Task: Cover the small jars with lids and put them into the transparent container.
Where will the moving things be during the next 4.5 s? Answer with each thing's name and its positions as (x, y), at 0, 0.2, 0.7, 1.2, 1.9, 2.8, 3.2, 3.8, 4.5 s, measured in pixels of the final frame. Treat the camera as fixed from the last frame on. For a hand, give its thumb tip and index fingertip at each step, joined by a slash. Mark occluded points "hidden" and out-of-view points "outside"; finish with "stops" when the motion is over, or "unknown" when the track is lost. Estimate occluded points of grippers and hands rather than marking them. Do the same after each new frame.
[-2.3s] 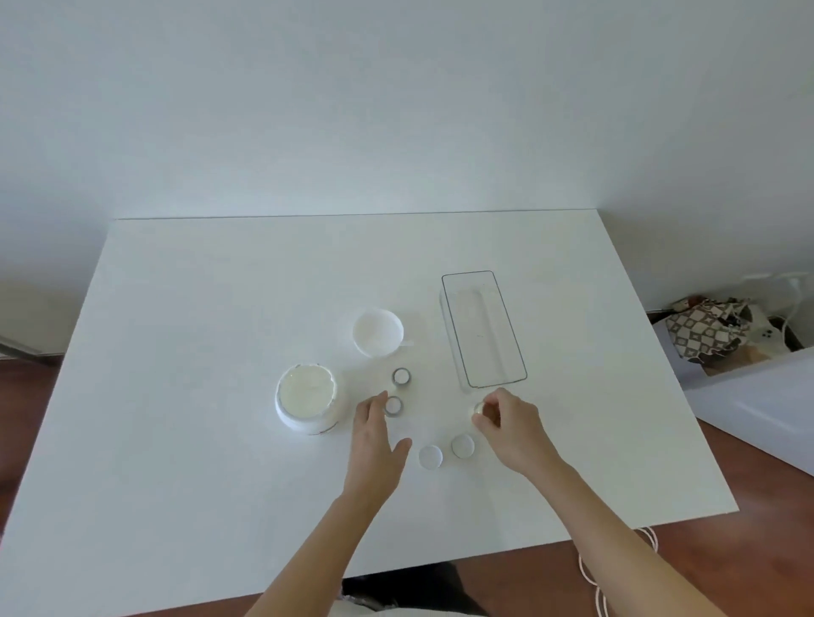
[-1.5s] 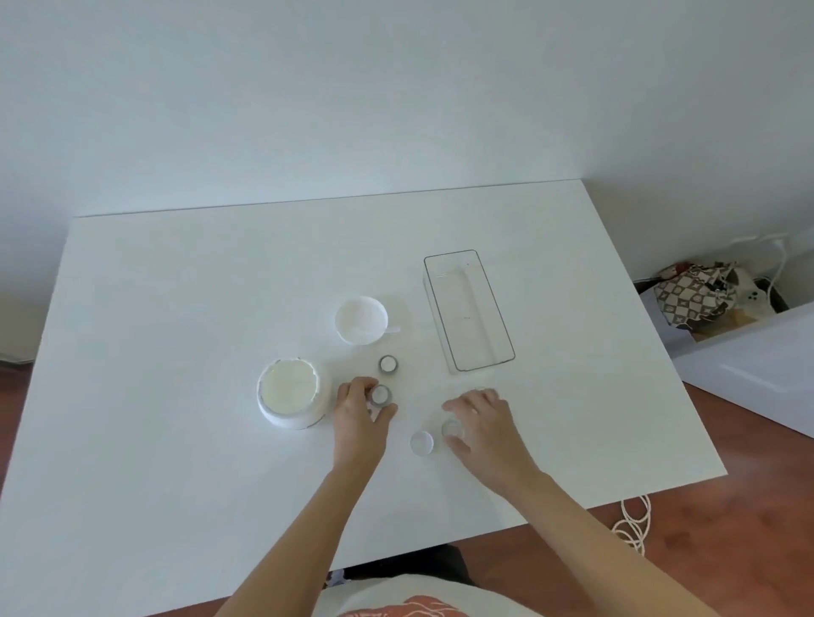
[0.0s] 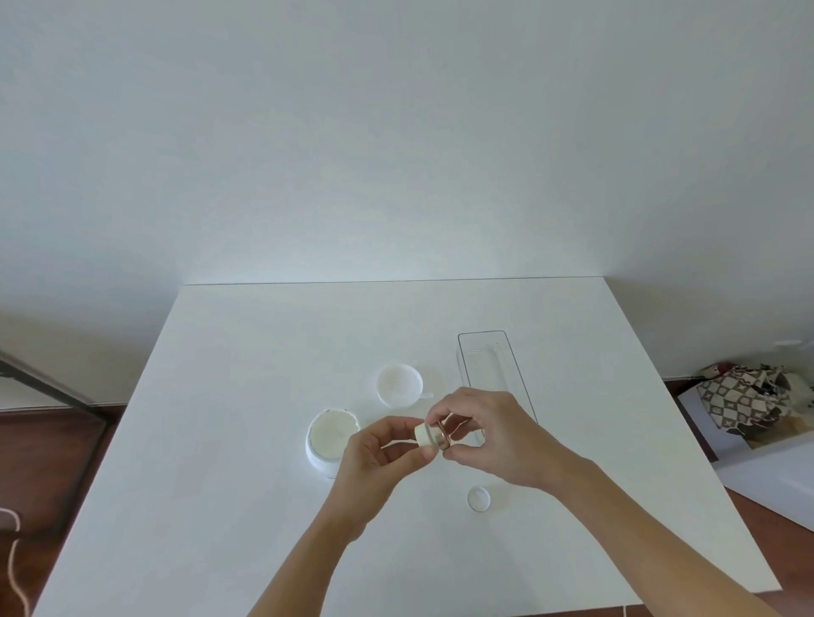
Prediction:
small cream jar: (425, 435) (426, 435) (422, 431) (420, 427) (418, 424) (426, 432) (438, 442) (472, 473) (526, 506)
small round gold lid: (439, 436) (439, 435) (433, 428) (431, 425) (430, 422) (434, 431) (445, 441) (489, 474) (526, 503)
left hand: (432, 447)/(430, 428) (434, 444)/(432, 426) (425, 432)/(432, 423) (421, 426)/(431, 423) (423, 430)/(426, 413) (432, 444)/(432, 422) (443, 459)/(438, 431) (470, 496)/(461, 450) (433, 442)/(415, 423)
right hand: (447, 449)/(429, 427) (446, 449)/(425, 422) (439, 445)/(425, 414) (436, 441)/(424, 412) (438, 437)/(421, 405) (438, 436)/(428, 419) (446, 437)/(441, 435) (471, 468)/(476, 477) (518, 510)/(532, 494)

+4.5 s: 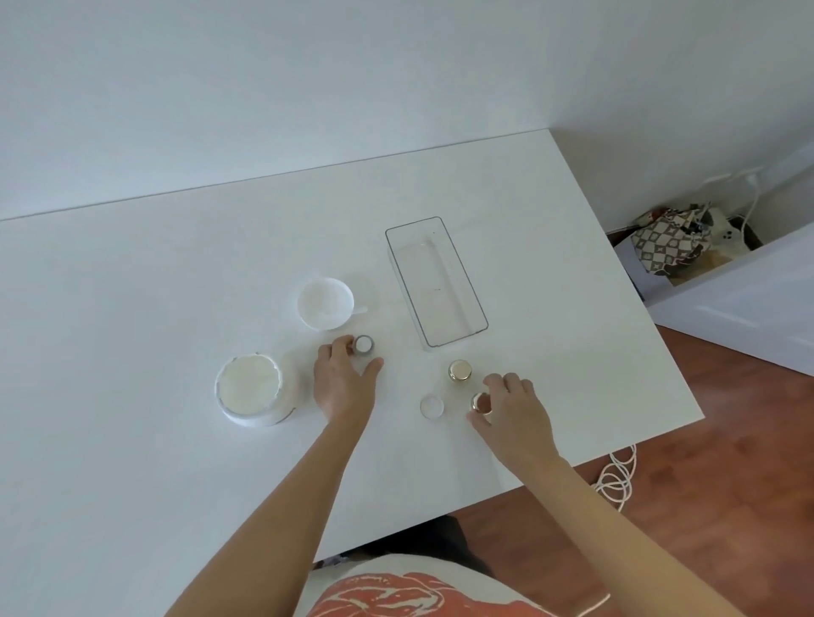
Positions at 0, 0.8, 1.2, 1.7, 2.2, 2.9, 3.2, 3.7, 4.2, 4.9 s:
small cream jar: (362, 345) (366, 355) (367, 354) (359, 362) (358, 368) (366, 369) (362, 370) (382, 373) (519, 350) (489, 301)
small round gold lid: (432, 407) (431, 378) (407, 331) (370, 357) (369, 365) (375, 369) (373, 366) (461, 356) (526, 349) (496, 298)
left hand: (377, 360)/(354, 342) (381, 368)/(361, 346) (386, 370)/(369, 339) (383, 380)/(359, 349) (378, 384)/(359, 347) (386, 387)/(367, 350) (382, 388)/(366, 352) (401, 391)/(386, 360) (463, 392)/(470, 358) (467, 379)/(463, 353)
right hand: (473, 410)/(486, 391) (427, 380)/(421, 371) (403, 325)/(423, 335) (374, 368)/(364, 338) (364, 345)/(378, 358) (369, 360)/(383, 369) (367, 368)/(365, 359) (389, 361)/(390, 370) (525, 348)/(519, 348) (493, 306)/(489, 296)

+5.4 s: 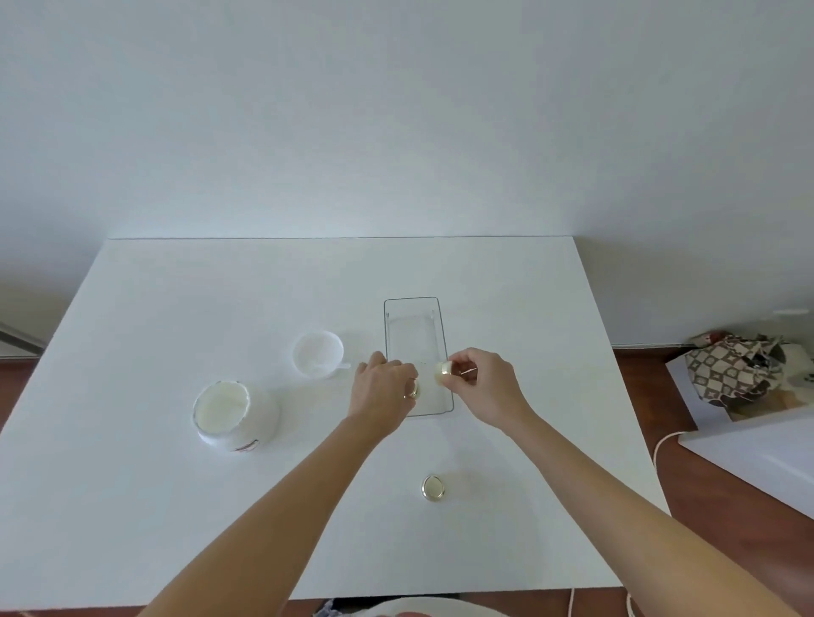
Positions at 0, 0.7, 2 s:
small cream jar: (434, 489) (434, 489) (410, 430)
small cream jar: (443, 371) (435, 370) (431, 391)
small round gold lid: (434, 487) (434, 487) (410, 429)
small round gold lid: (448, 369) (437, 366) (431, 388)
left hand: (410, 387)/(415, 374) (406, 380)/(407, 363) (412, 447)/(415, 423)
right hand: (441, 376)/(449, 364) (433, 376)/(438, 359) (448, 394)/(448, 369)

